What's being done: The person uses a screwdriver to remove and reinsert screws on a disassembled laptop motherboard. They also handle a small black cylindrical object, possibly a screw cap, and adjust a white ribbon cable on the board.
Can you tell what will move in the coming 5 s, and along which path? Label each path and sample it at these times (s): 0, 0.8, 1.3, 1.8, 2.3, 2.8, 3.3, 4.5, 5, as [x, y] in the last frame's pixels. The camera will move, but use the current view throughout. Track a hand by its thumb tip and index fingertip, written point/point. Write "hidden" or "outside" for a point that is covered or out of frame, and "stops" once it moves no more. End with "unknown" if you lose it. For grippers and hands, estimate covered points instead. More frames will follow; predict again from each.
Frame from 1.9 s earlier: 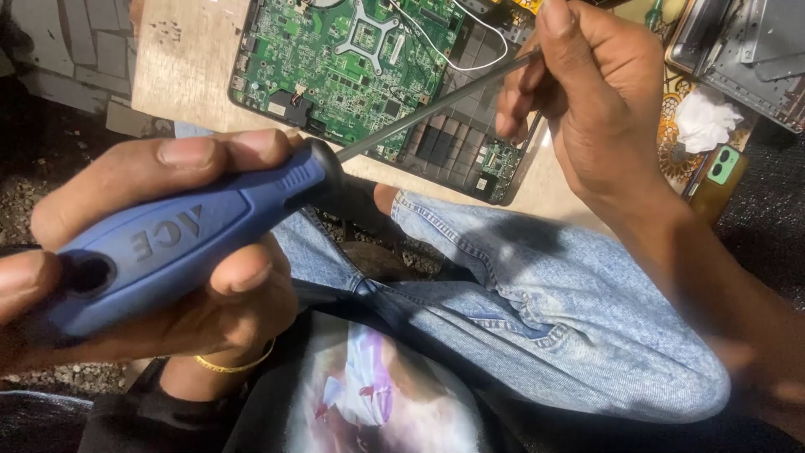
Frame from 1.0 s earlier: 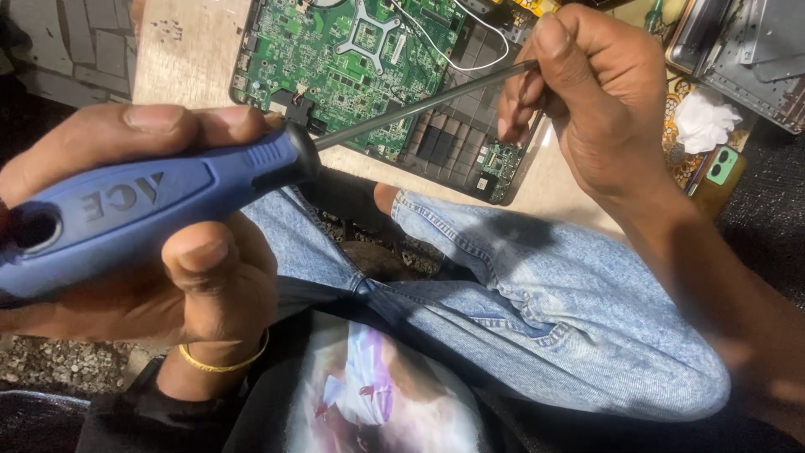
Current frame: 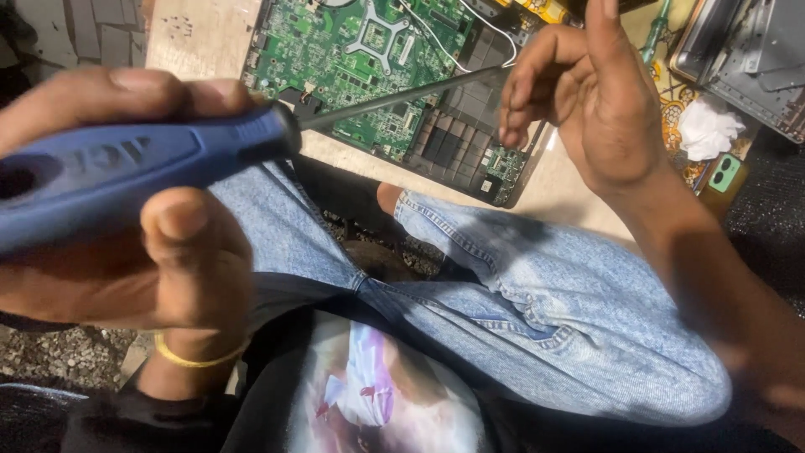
blue-handled screwdriver: [176, 154] [105, 19] [125, 29] [202, 55] [191, 32] [241, 24] [225, 4] outside outside
left hand: [175, 192]/[131, 110] [164, 15]/outside [174, 25]/outside [245, 42]/outside outside [246, 29]/outside [176, 15]/outside outside outside
right hand: [605, 4]/[518, 100] [496, 65]/[479, 111] [491, 67]/[476, 112] [453, 84]/[448, 106] [205, 32]/outside [213, 53]/[231, 11] [244, 70]/[241, 33] [239, 48]/[188, 19] [253, 65]/[241, 3]

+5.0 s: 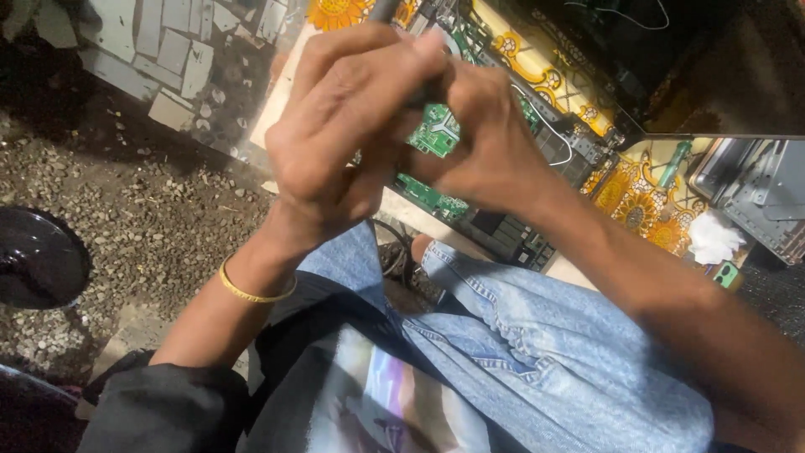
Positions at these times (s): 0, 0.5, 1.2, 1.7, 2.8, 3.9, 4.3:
blue-handled screwdriver: [421, 94] [421, 117] [399, 112] [405, 130] [402, 109] [408, 123] [404, 152]
left hand: [401, 95]/[420, 40] [439, 137]/[424, 79] [443, 127]/[429, 111] [395, 137]/[420, 89] [402, 116]/[408, 56] [402, 136]/[415, 107] [417, 143]/[417, 118]
right hand: [391, 146]/[399, 103] [376, 127]/[409, 117] [392, 118]/[416, 121] [384, 161]/[379, 55] [381, 152]/[377, 92] [379, 154]/[382, 94] [396, 187]/[392, 106]

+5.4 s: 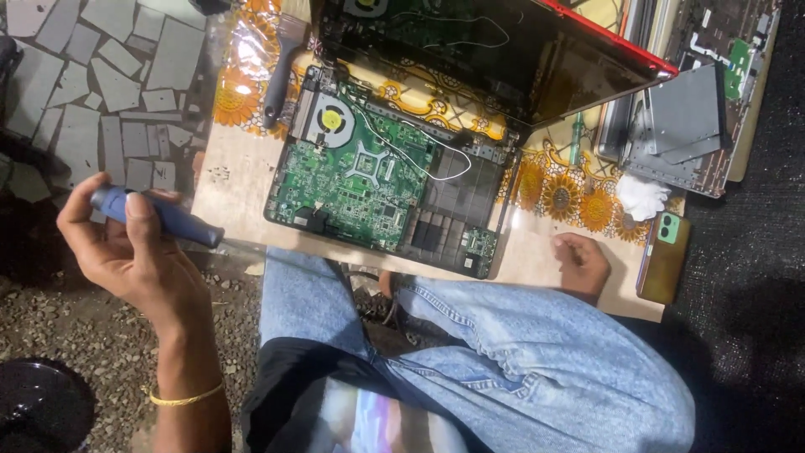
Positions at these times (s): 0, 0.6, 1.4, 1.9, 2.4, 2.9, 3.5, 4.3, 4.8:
blue-handled screwdriver: [170, 218] [144, 263] [222, 246] [220, 241] [227, 237] [230, 244] [252, 244] [426, 137] [440, 141]
left hand: [134, 193]/[102, 184] [95, 278]/outside [179, 269]/[96, 239] [179, 268]/[90, 234] [180, 262]/[103, 233] [197, 268]/[111, 240] [277, 246]/[157, 253] [433, 152]/[440, 97] [438, 154]/[460, 102]
right hand: [559, 242]/[561, 237] [472, 196]/[461, 175] [469, 196]/[461, 192] [479, 193]/[471, 187] [477, 191]/[471, 185] [478, 184]/[471, 183] [467, 172]/[457, 174] [466, 154]/[463, 161] [465, 161]/[463, 169]

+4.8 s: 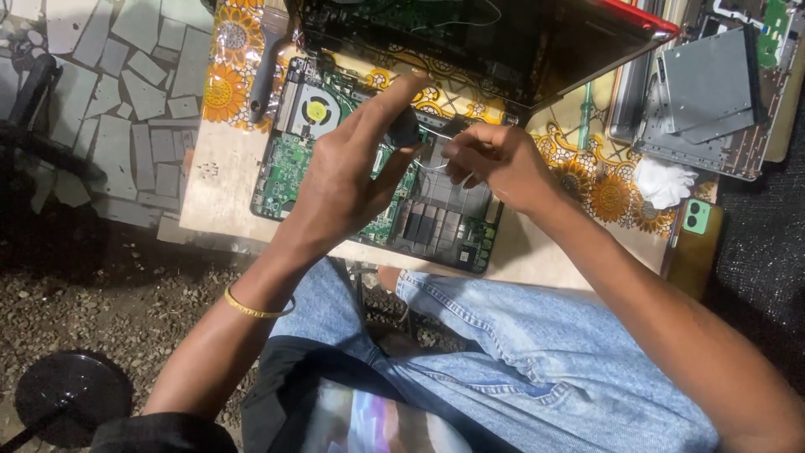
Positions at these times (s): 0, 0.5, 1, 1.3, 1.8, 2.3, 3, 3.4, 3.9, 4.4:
blue-handled screwdriver: [404, 128] [435, 124] [454, 103] [456, 92] [465, 91] [452, 93] [472, 79] [472, 93] [471, 109] [472, 115]
left hand: [409, 143]/[414, 83] [457, 131]/[456, 80] [454, 126]/[478, 75] [447, 113]/[477, 70] [475, 93]/[492, 33] [483, 107]/[478, 43] [465, 88]/[476, 34] [459, 106]/[482, 59] [479, 99]/[485, 72] [484, 106]/[481, 83]
right hand: [446, 150]/[445, 158] [446, 167]/[435, 122] [439, 148]/[438, 119] [446, 139]/[436, 81] [438, 135]/[452, 79] [432, 124]/[458, 89] [432, 143]/[442, 121] [428, 138]/[438, 118] [432, 141]/[445, 92] [449, 135]/[459, 114]

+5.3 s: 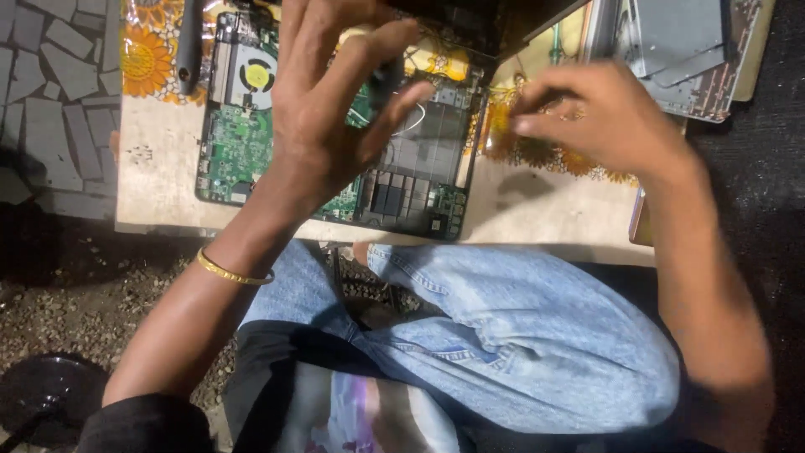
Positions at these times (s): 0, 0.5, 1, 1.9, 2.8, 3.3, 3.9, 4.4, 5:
blue-handled screwdriver: [385, 78] [379, 67] [376, 72] [384, 86] [412, 86] [333, 90] [279, 74] [270, 82] [282, 95]
left hand: [437, 82]/[405, 34] [415, 82]/[397, 33] [393, 68]/[396, 25] [398, 76]/[415, 20] [435, 90]/[449, 43] [374, 98]/[338, 33] [255, 58]/outside [250, 61]/outside [272, 80]/[191, 18]
right hand: [521, 125]/[520, 116] [591, 136]/[595, 123] [571, 139]/[564, 135] [508, 168]/[494, 168] [499, 157]/[487, 158] [474, 150]/[470, 171] [475, 147]/[470, 166] [465, 149]/[461, 168] [461, 145]/[462, 165]

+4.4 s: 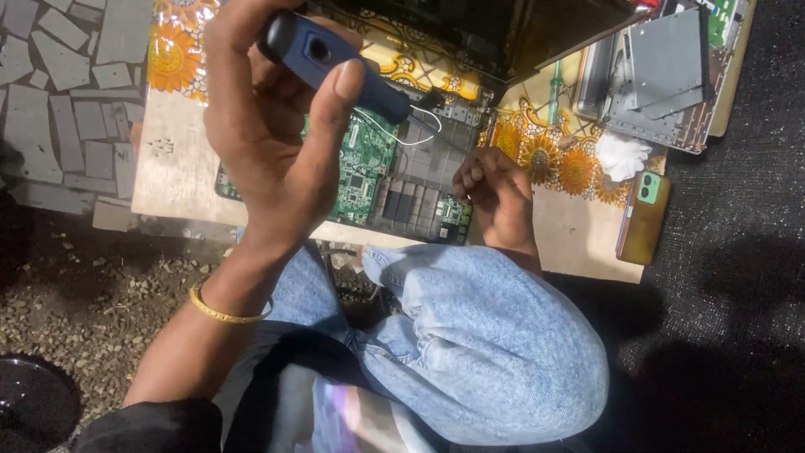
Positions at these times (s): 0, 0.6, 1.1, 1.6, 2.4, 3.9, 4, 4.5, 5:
blue-handled screwdriver: [365, 86] [368, 98] [293, 114] [205, 149] [226, 151] [215, 142] [239, 130] [234, 128] [248, 122]
left hand: [352, 65]/[296, 7] [359, 84]/[305, 25] [284, 102]/[217, 47] [231, 154]/[191, 112] [229, 141]/[229, 107] [228, 160]/[218, 97] [243, 136]/[218, 102] [258, 140]/[238, 118] [207, 139]/[225, 76]
right hand: [484, 162]/[479, 179] [481, 157]/[481, 176] [442, 152]/[421, 164] [408, 172]/[402, 182] [408, 176]/[400, 182] [209, 184]/[204, 133] [234, 164]/[233, 126] [227, 159]/[257, 142] [274, 162]/[238, 142]

